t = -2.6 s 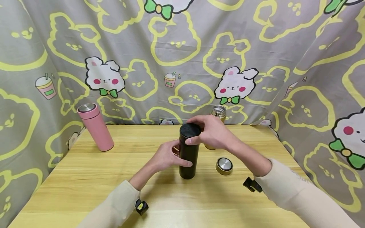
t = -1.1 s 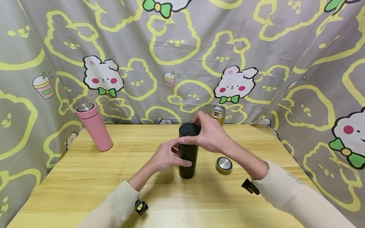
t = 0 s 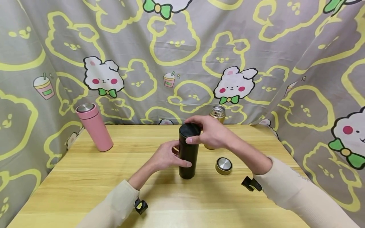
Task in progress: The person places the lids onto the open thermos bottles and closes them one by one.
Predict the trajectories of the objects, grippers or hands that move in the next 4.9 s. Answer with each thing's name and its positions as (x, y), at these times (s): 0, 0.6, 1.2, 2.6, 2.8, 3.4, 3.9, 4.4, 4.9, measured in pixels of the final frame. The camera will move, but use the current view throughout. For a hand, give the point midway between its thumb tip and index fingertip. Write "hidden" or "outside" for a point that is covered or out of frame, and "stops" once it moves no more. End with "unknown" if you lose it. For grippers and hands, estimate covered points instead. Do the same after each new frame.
black thermos bottle: (188, 159) (188, 159) (188, 159) (188, 159) (188, 159) (180, 151) (152, 125) (128, 120) (128, 125)
black thermos lid: (189, 132) (189, 132) (190, 132) (189, 132) (190, 131) (180, 126) (148, 101) (118, 98) (120, 104)
left hand: (189, 158) (189, 158) (191, 158) (191, 157) (191, 158) (182, 150) (152, 124) (127, 117) (126, 124)
right hand: (186, 132) (186, 132) (186, 131) (186, 132) (186, 132) (192, 124) (199, 131) (200, 133) (201, 135)

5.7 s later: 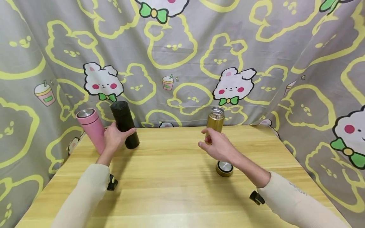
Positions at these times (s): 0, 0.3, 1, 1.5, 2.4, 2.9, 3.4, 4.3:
gold lid with silver top: (225, 168) (225, 168) (225, 168) (225, 168) (223, 167) (221, 163) (222, 157) (223, 156)
left hand: (126, 127) (126, 131) (141, 147) (157, 145) (171, 149) (174, 146) (177, 141) (196, 131)
right hand: (201, 138) (203, 136) (212, 147) (215, 158) (220, 169) (219, 164) (220, 158) (221, 157)

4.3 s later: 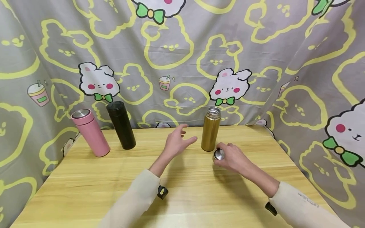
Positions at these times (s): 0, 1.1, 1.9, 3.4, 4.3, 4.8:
gold thermos bottle: (210, 130) (210, 129) (208, 132) (188, 154) stops
left hand: (193, 131) (212, 126) (210, 128) (191, 153) stops

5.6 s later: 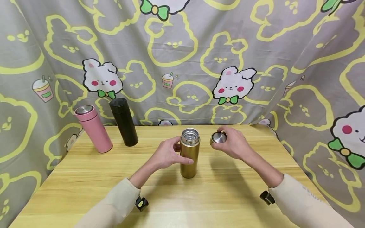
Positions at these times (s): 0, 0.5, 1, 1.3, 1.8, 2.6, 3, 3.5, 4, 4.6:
gold lid with silver top: (218, 139) (212, 125) (198, 123) (193, 127) (191, 132) stops
right hand: (216, 139) (208, 124) (193, 123) (187, 127) (184, 132) (184, 133) (185, 134) (187, 126) (188, 132) (189, 132)

